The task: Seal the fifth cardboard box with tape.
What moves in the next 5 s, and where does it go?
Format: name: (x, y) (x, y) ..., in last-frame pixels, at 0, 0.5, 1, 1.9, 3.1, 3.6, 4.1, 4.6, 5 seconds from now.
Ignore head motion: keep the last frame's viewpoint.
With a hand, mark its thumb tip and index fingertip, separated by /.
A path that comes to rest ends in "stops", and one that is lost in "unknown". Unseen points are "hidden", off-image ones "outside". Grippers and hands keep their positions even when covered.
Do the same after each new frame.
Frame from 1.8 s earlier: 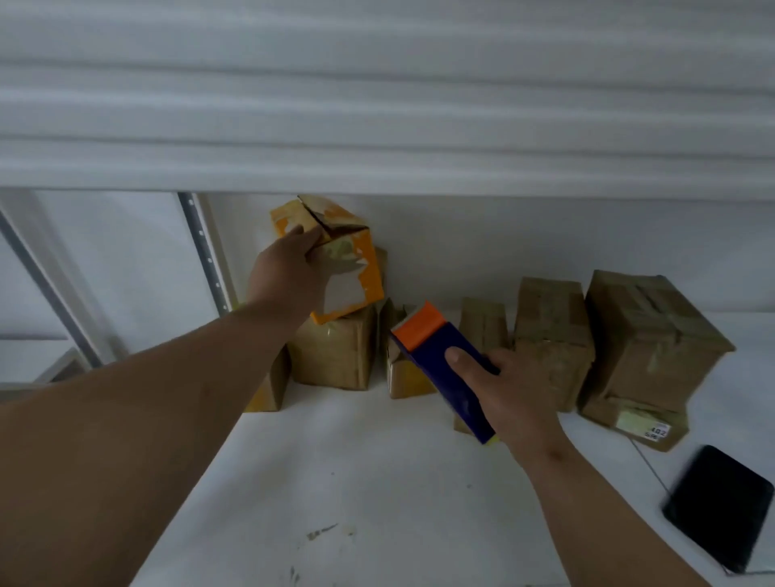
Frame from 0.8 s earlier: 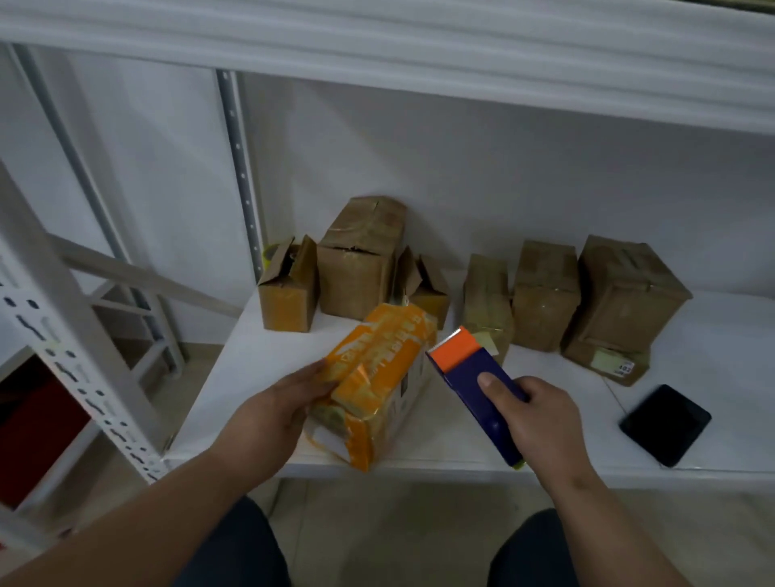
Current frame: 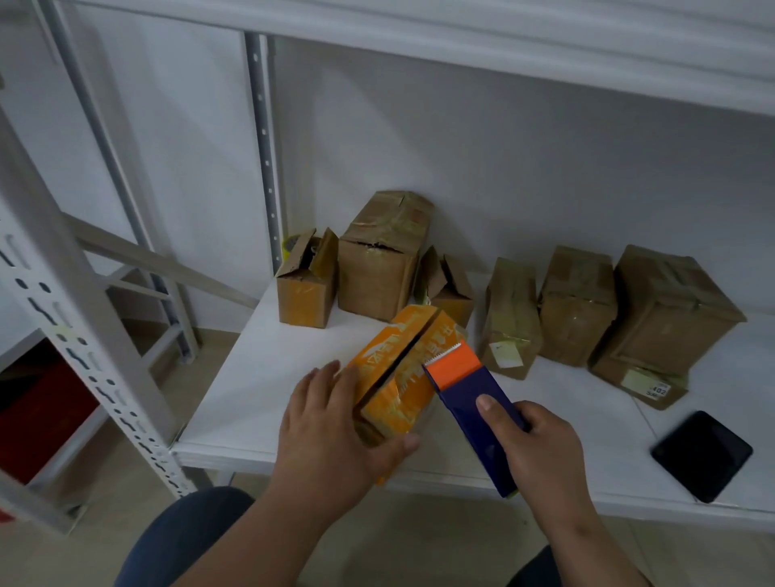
orange printed cardboard box: (397, 381) (410, 413) (411, 415) (397, 414) stops
blue and orange tape dispenser: (477, 415) (505, 414) (502, 422) (483, 443) (450, 474) (408, 416) (475, 378) (504, 340) (491, 347)
left hand: (416, 435)/(351, 351) (374, 453)/(392, 369) (365, 440)/(396, 395) (411, 371)/(431, 378) (374, 414)/(386, 431) (311, 362)/(333, 375) (240, 338)/(253, 343) (264, 371)/(270, 375) (263, 378)/(269, 383)
right hand: (482, 394)/(492, 426) (513, 394)/(518, 427) (512, 403)/(517, 429) (503, 442)/(489, 434) (461, 465)/(452, 458) (421, 423)/(423, 408) (495, 370)/(478, 368) (476, 323)/(496, 336) (456, 337)/(480, 340)

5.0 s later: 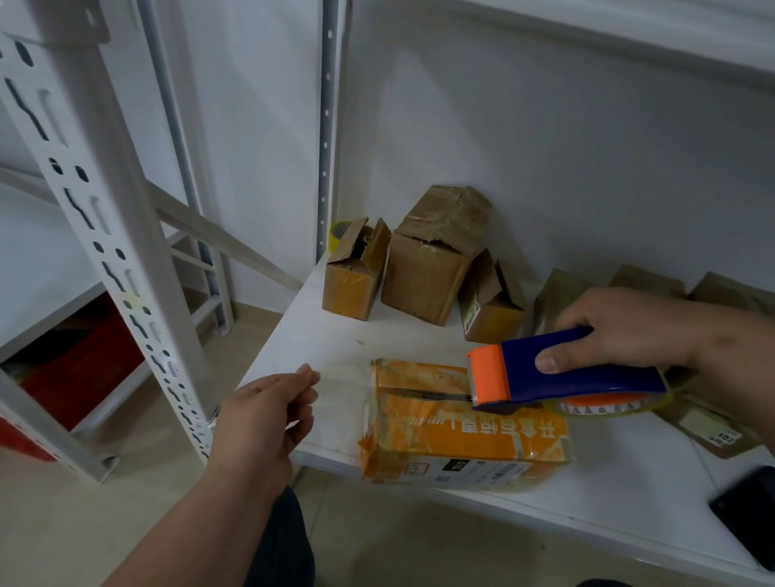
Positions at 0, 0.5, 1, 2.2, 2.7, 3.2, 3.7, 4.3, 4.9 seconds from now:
orange printed cardboard box: (463, 427) (463, 427) (463, 427) (463, 427) (463, 427) (469, 431) (480, 434) (493, 430) (512, 443)
blue and orange tape dispenser: (567, 373) (543, 385) (542, 385) (541, 386) (541, 387) (543, 390) (541, 390) (647, 400) (736, 456)
left hand: (312, 370)/(318, 375) (309, 373)/(319, 379) (314, 389)/(317, 392) (344, 420)/(334, 385) (431, 398)/(401, 331) (423, 396)/(377, 359) (479, 457)/(442, 352) (458, 462)/(441, 352) (454, 476)/(443, 361)
right hand: (527, 357)/(553, 363) (500, 378)/(527, 377) (499, 378)/(526, 376) (496, 378)/(524, 378) (498, 381)/(527, 379) (495, 381)/(524, 380) (495, 380)/(530, 379) (610, 384)/(638, 395) (711, 438)/(712, 447)

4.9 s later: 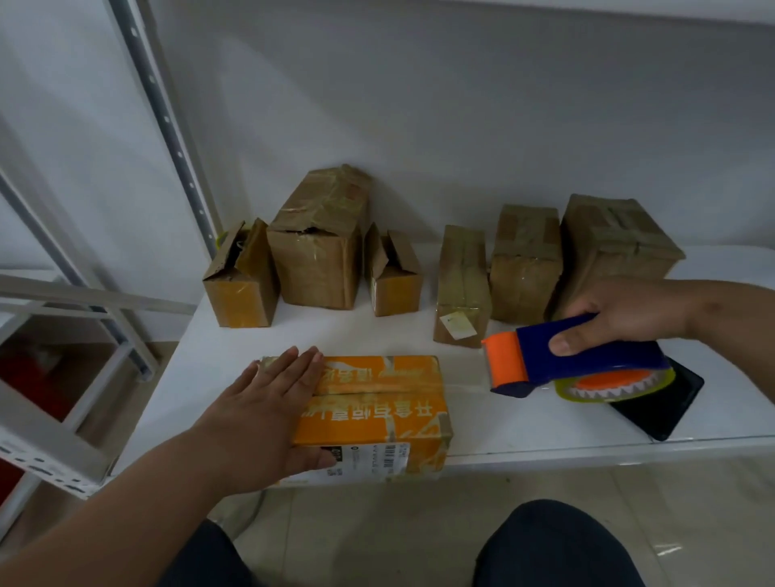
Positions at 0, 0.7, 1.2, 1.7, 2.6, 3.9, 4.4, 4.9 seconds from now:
orange printed cardboard box: (360, 414) (358, 417) (345, 414) (340, 410) (337, 411) (371, 390) (351, 396) (351, 396)
blue and orange tape dispenser: (578, 358) (524, 385) (521, 389) (514, 394) (526, 394) (540, 411) (513, 477) (488, 513)
left hand: (338, 459)/(323, 348) (346, 466)/(351, 362) (433, 459)/(418, 349) (446, 448)/(432, 346) (459, 439)/(431, 349) (380, 416)/(393, 378) (411, 400)/(424, 409) (405, 457)/(401, 470)
right hand: (545, 350)/(570, 355) (475, 379)/(506, 373) (472, 383)/(503, 376) (470, 377)/(498, 375) (496, 359)/(518, 376) (539, 395)/(561, 423) (555, 478)/(522, 466) (520, 513)/(493, 488)

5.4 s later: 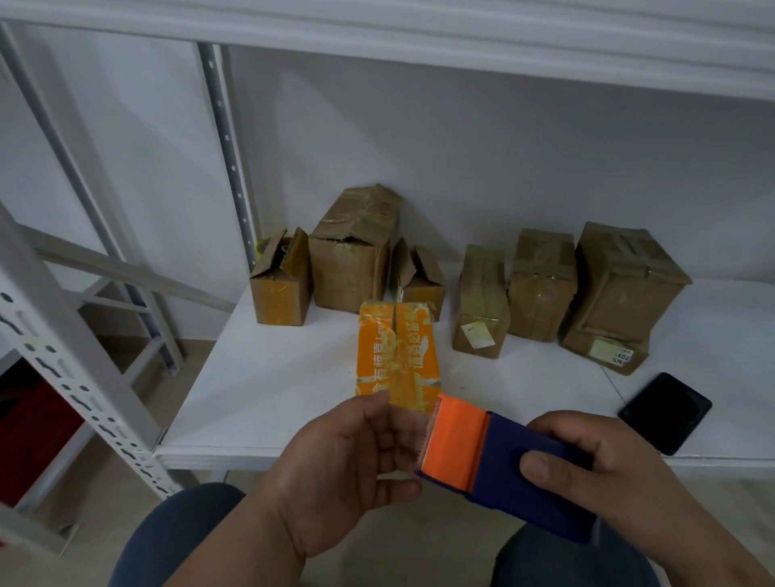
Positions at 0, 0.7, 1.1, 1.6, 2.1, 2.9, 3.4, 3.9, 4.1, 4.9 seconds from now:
orange printed cardboard box: (398, 369) (398, 369) (398, 369) (398, 369) (398, 369) (398, 369) (398, 369) (403, 364) (407, 365) (411, 360)
blue and orange tape dispenser: (506, 466) (470, 461) (529, 409) (538, 398) (529, 388) (518, 395) (518, 396) (519, 399) (517, 406) (559, 403)
left hand: (398, 396)/(429, 431) (371, 418)/(388, 434) (329, 373)/(339, 382) (326, 364)/(333, 375) (343, 383)/(348, 390) (348, 394)/(354, 408) (346, 405)/(355, 417) (443, 430)/(426, 358) (435, 431)/(426, 363) (428, 427)/(423, 361)
right hand: (538, 457)/(514, 458) (486, 483)/(479, 453) (535, 413)/(531, 407) (521, 392)/(523, 392) (518, 374)/(519, 385) (497, 380)/(506, 390) (492, 383)/(506, 387) (492, 382)/(504, 387) (498, 391)/(505, 395) (537, 392)/(549, 400)

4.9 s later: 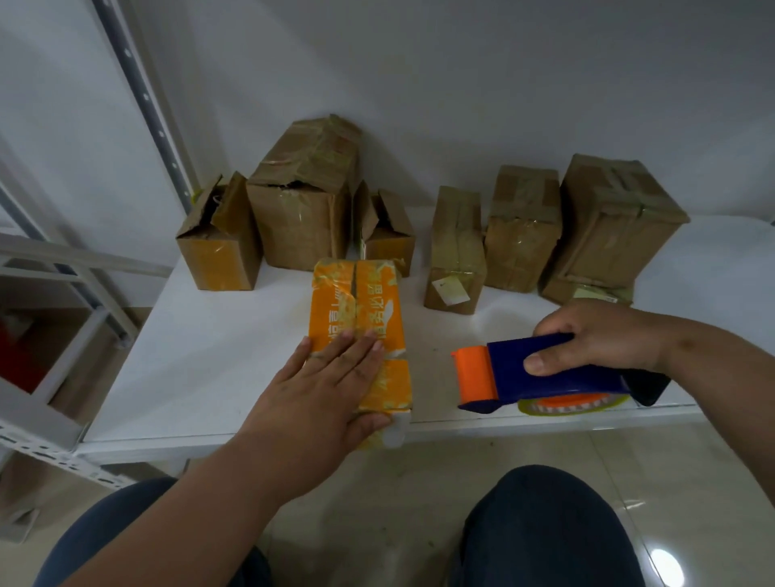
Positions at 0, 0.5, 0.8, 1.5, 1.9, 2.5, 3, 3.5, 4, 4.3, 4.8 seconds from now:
orange printed cardboard box: (357, 343) (360, 343) (360, 343) (351, 345) (321, 356) (304, 362) (303, 366) (300, 368) (304, 369) (314, 369) (337, 357)
blue and orange tape dispenser: (541, 373) (492, 380) (490, 382) (510, 377) (529, 368) (494, 357) (479, 361) (483, 372) (493, 371) (498, 374) (492, 358)
left hand: (386, 416)/(382, 333) (391, 418)/(385, 332) (392, 417)/(388, 335) (407, 398)/(392, 327) (300, 390)/(327, 309) (325, 402)/(354, 308) (327, 412)/(365, 325) (383, 454)/(350, 335) (361, 420)/(351, 346) (351, 437)/(357, 353) (327, 412)/(364, 354)
right hand: (516, 363)/(529, 367) (449, 367)/(474, 370) (453, 366)/(469, 370) (473, 360)/(502, 363) (495, 345)/(527, 356) (462, 339)/(497, 350) (446, 345)/(482, 356) (448, 355)/(488, 366) (459, 350)/(499, 363) (463, 355)/(505, 366) (476, 342)/(506, 354)

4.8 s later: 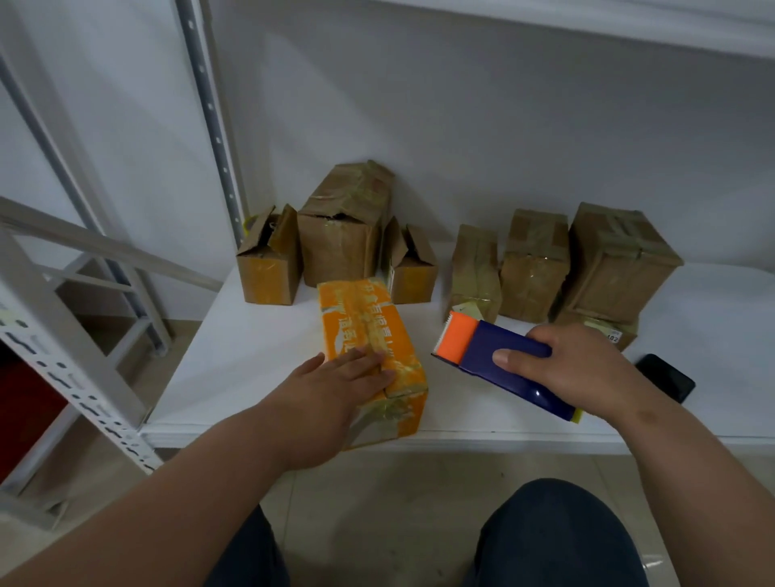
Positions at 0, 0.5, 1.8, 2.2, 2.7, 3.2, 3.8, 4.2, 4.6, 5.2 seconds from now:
blue and orange tape dispenser: (506, 366) (496, 382) (462, 413) (449, 403) (512, 366) (501, 344) (482, 335) (476, 340) stops
left hand: (361, 406)/(396, 358) (339, 357)/(360, 335) (380, 372)/(387, 388) (359, 358)/(369, 371) (287, 337)/(300, 341) (301, 360)/(311, 364) (303, 373)/(311, 376) (316, 384)/(320, 392) (321, 382)/(335, 386) (348, 358)/(316, 322)
right hand: (493, 350)/(518, 363) (493, 372)/(502, 382) (480, 420)/(465, 403) (464, 413)/(455, 399) (530, 362)/(502, 361) (480, 333)/(490, 341) (457, 325)/(474, 334) (443, 336)/(470, 334) (441, 339)/(462, 336) (442, 340)/(462, 336)

